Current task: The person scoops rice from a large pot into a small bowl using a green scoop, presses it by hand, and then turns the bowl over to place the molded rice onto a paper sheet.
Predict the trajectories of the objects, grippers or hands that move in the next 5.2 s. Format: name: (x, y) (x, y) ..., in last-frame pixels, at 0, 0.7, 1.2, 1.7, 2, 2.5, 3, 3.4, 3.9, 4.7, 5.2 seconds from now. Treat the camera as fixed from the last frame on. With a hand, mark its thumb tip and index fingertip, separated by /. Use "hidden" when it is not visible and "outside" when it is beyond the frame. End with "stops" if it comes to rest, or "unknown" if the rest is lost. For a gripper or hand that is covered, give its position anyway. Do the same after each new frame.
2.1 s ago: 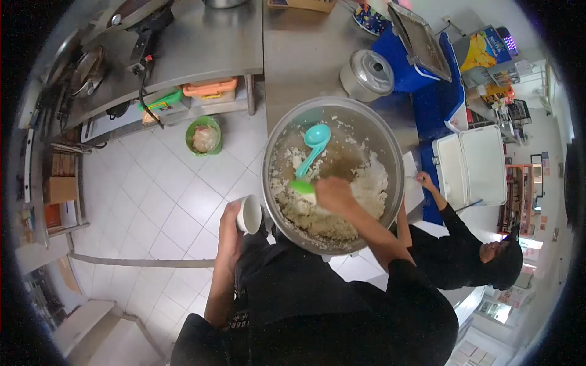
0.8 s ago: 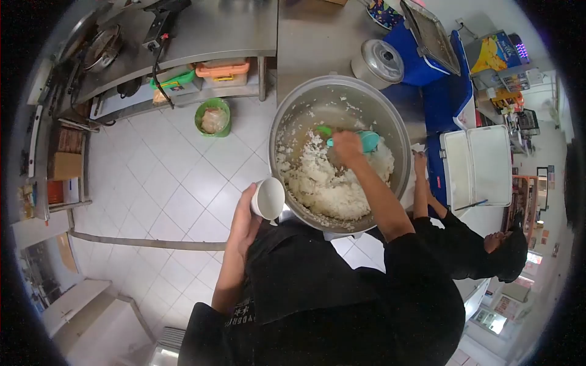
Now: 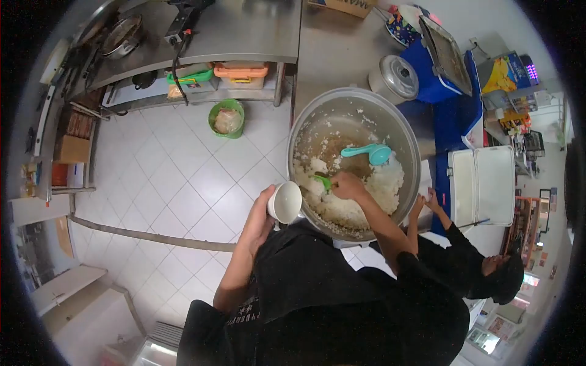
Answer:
small white bowl: (286, 202) (284, 206) (287, 206) (284, 206) (271, 201) (285, 209) (284, 206) (297, 192) (347, 172) (343, 167) (345, 159)
green rice scoop: (322, 181) (331, 171) (326, 189) (324, 195) (327, 181) (322, 189) (337, 200) (352, 206) (358, 170) (360, 155) (355, 164)
left hand: (269, 183)/(284, 187) (268, 190)/(283, 192) (272, 188)/(287, 190) (267, 187)/(283, 190) (252, 184)/(268, 185) (266, 194)/(286, 192) (264, 191)/(284, 192) (278, 175)/(291, 172) (342, 155)/(352, 155) (338, 147)/(348, 150) (332, 145)/(347, 144)
right hand: (332, 184)/(331, 182) (342, 182)/(344, 179) (332, 197)/(333, 195) (330, 197)/(328, 199) (340, 189)/(342, 184) (334, 186)/(332, 183) (344, 199)/(344, 200) (357, 207)/(353, 208) (358, 191)/(360, 178) (367, 175)/(364, 160) (358, 184)/(353, 175)

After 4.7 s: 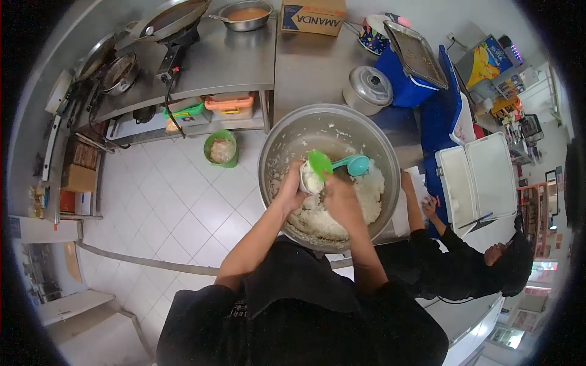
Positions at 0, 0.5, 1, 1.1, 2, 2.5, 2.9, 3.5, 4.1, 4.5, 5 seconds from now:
small white bowl: (310, 178) (313, 171) (303, 167) (289, 158) (274, 159) (305, 170) (309, 174) (308, 160) (422, 203) (433, 198) (280, 220)
green rice scoop: (320, 164) (319, 173) (319, 169) (318, 188) (308, 194) (340, 167) (314, 171) (355, 188) (411, 275) (409, 284) (383, 220)
molded rice portion: (313, 180) (311, 168) (304, 164) (290, 157) (275, 159) (305, 169) (309, 173) (306, 157) (422, 205) (417, 203) (412, 200)
left hand: (302, 160)/(314, 162) (298, 159)/(312, 157) (291, 151)/(304, 151) (276, 142)/(292, 141) (260, 143)/(276, 141) (292, 156)/(309, 153) (303, 153)/(318, 158) (299, 144)/(316, 143) (426, 192)/(425, 192) (438, 200)/(436, 185) (259, 202)/(279, 199)
right hand: (329, 182)/(326, 168) (323, 192)/(319, 184) (335, 183)/(330, 172) (333, 198)/(330, 186) (325, 203)/(318, 203) (345, 184)/(347, 169) (324, 182)/(321, 177) (367, 193)/(360, 194) (412, 283)/(409, 280) (409, 291)/(411, 285) (394, 234)/(393, 226)

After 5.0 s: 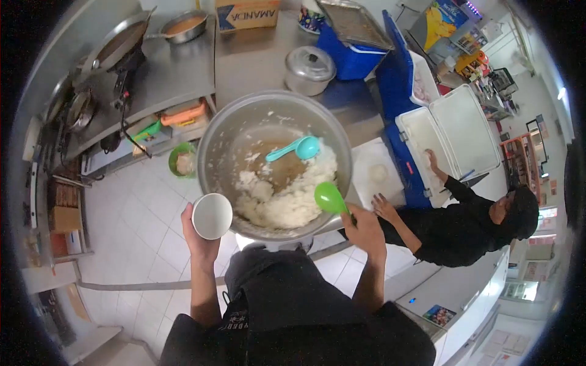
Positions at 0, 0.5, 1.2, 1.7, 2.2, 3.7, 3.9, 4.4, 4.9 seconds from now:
small white bowl: (211, 216) (198, 217) (200, 218) (193, 217) (196, 218) (192, 218) (192, 218) (193, 217) (194, 210)
green rice scoop: (331, 198) (328, 158) (288, 174) (278, 163) (270, 183) (241, 213) (248, 211) (245, 190) (261, 205)
left hand: (187, 202)/(207, 195) (185, 200)/(202, 201) (188, 198)/(207, 203) (179, 198)/(197, 203) (180, 198)/(197, 200) (175, 203)/(193, 203) (174, 201)/(194, 202) (176, 204)/(193, 202) (175, 201)/(193, 197)
right hand: (346, 211)/(344, 203) (323, 165)/(325, 169) (292, 180)/(298, 180) (286, 173)/(289, 171) (274, 182)/(278, 179) (250, 208)/(258, 202) (259, 206)/(261, 203) (267, 186)/(262, 184) (271, 202)/(270, 205)

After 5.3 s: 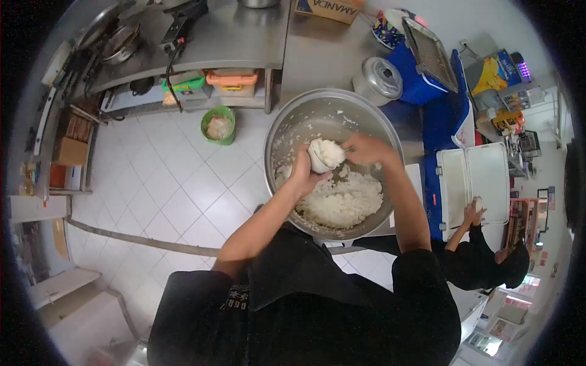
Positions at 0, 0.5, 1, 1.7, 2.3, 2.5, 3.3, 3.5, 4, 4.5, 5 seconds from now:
small white bowl: (321, 157) (325, 147) (329, 150) (326, 155) (328, 140) (386, 174) (430, 191) (413, 206) (242, 194) (251, 191) (254, 193)
green rice scoop: (340, 151) (360, 139) (359, 140) (336, 154) (393, 183) (398, 242) (405, 269) (390, 231) (352, 167) (298, 184) (295, 155)
molded rice portion: (327, 153) (326, 143) (330, 147) (325, 152) (329, 137) (385, 172) (413, 197) (413, 197) hidden hidden hidden
left hand: (307, 141)/(318, 142) (311, 131)/(328, 129) (316, 135)/(333, 133) (317, 138)/(332, 141) (317, 124)/(334, 125) (377, 156)/(392, 160) (436, 182)/(427, 174) (418, 180)/(421, 185) (225, 174)/(242, 176) (236, 171)/(253, 175) (237, 174)/(255, 178)
right hand: (347, 155)/(347, 153) (370, 171)/(369, 145) (363, 160)/(357, 154) (340, 167)/(337, 167) (397, 204)/(394, 196) (399, 256)/(393, 249) (408, 280)/(402, 275) (401, 243)/(393, 237) (353, 174)/(355, 173) (315, 184)/(319, 182) (313, 156)/(314, 156)

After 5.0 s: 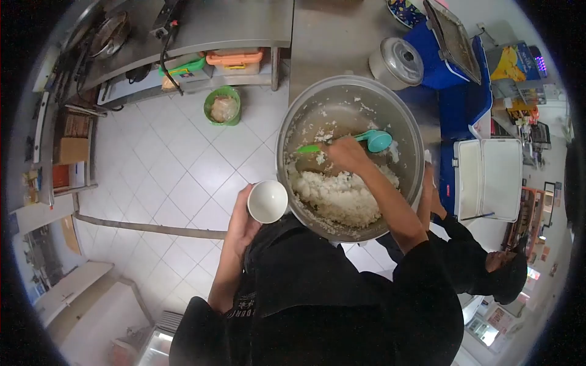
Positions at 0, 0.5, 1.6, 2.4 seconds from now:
small white bowl: (267, 201) (267, 203) (271, 201) (321, 144)
green rice scoop: (309, 149) (329, 193) (336, 193) (348, 163)
left hand: (247, 183)/(267, 184) (244, 189)/(265, 185) (249, 190)/(264, 182) (305, 125)/(329, 123)
right hand: (329, 152)/(329, 150) (338, 193)/(334, 192) (342, 194)/(335, 192) (365, 169)/(362, 159)

